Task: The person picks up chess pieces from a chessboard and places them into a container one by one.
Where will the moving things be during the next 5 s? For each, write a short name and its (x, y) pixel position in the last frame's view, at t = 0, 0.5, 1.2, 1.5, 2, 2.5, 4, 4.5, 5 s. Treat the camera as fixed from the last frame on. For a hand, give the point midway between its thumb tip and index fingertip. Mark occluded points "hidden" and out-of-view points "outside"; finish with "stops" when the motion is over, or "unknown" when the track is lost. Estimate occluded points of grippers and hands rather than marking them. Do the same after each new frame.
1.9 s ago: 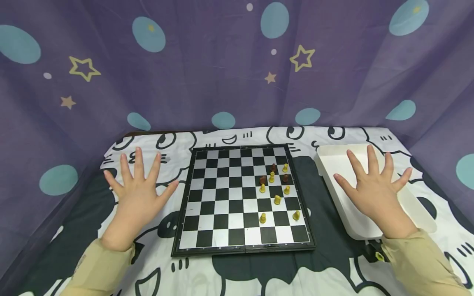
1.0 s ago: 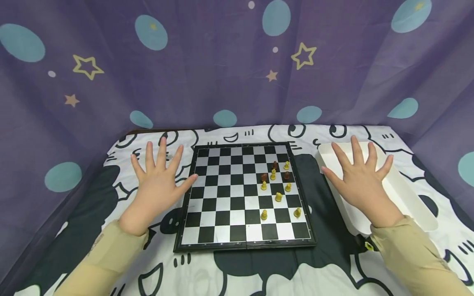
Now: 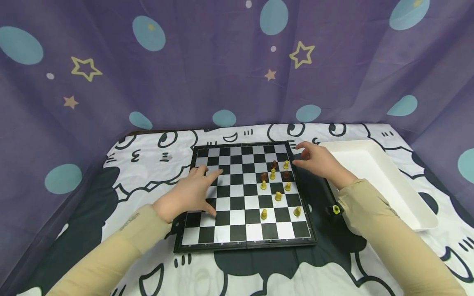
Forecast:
yellow pawn: (286, 165) (286, 165) (287, 165) (287, 165) (286, 166) (288, 155) (333, 155) (331, 159) (331, 161)
left hand: (215, 192) (216, 200) stops
right hand: (290, 155) (282, 161) (281, 165) (280, 165) (280, 164) (280, 155) (326, 154) (325, 159) (324, 161)

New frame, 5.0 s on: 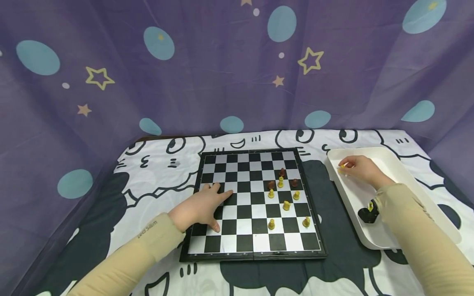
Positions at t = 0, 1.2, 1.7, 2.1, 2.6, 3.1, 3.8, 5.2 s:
right hand: (334, 168) (342, 166) (331, 164) (321, 165) (307, 170) (293, 172) (287, 177) (288, 177)

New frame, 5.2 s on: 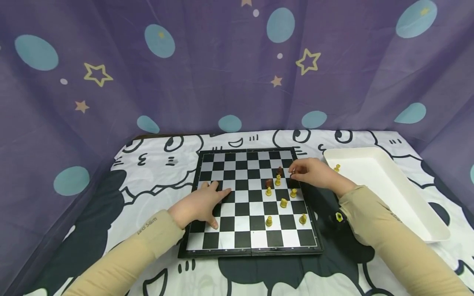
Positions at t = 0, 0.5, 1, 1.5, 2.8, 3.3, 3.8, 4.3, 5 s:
dark brown pawn: (293, 174) (307, 164) (333, 156) (350, 160) (345, 169) stops
right hand: (285, 176) (299, 166) (323, 157) (339, 159) (338, 168) (341, 166) (346, 162) (346, 162) (330, 165)

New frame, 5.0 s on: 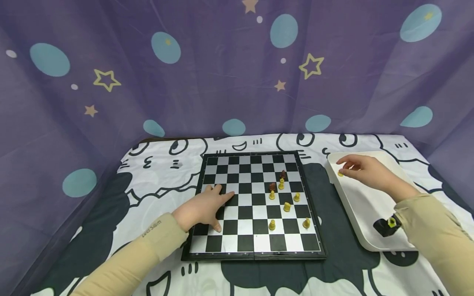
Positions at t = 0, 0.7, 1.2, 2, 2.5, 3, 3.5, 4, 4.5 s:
right hand: (333, 168) (312, 173) (299, 176) (290, 190) (289, 191) (290, 195) (290, 197) (291, 198) (290, 193)

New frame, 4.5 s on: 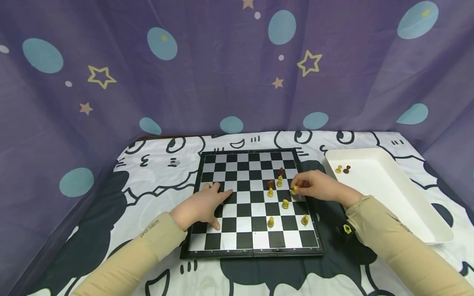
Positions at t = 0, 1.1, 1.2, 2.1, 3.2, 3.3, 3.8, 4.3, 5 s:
yellow pawn: (294, 190) (321, 168) (325, 166) (358, 164) (356, 170) stops
right hand: (288, 191) (316, 169) (320, 167) (351, 163) (349, 169) (349, 170) (351, 167) (352, 162) (344, 158)

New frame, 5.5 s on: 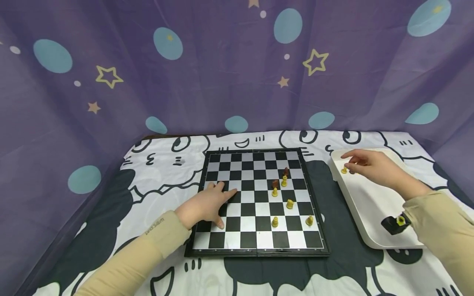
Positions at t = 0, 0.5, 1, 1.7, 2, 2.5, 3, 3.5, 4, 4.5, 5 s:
right hand: (338, 162) (316, 181) (306, 194) (300, 211) (301, 218) (303, 225) (302, 225) (302, 222) (301, 222) (302, 222) (303, 215)

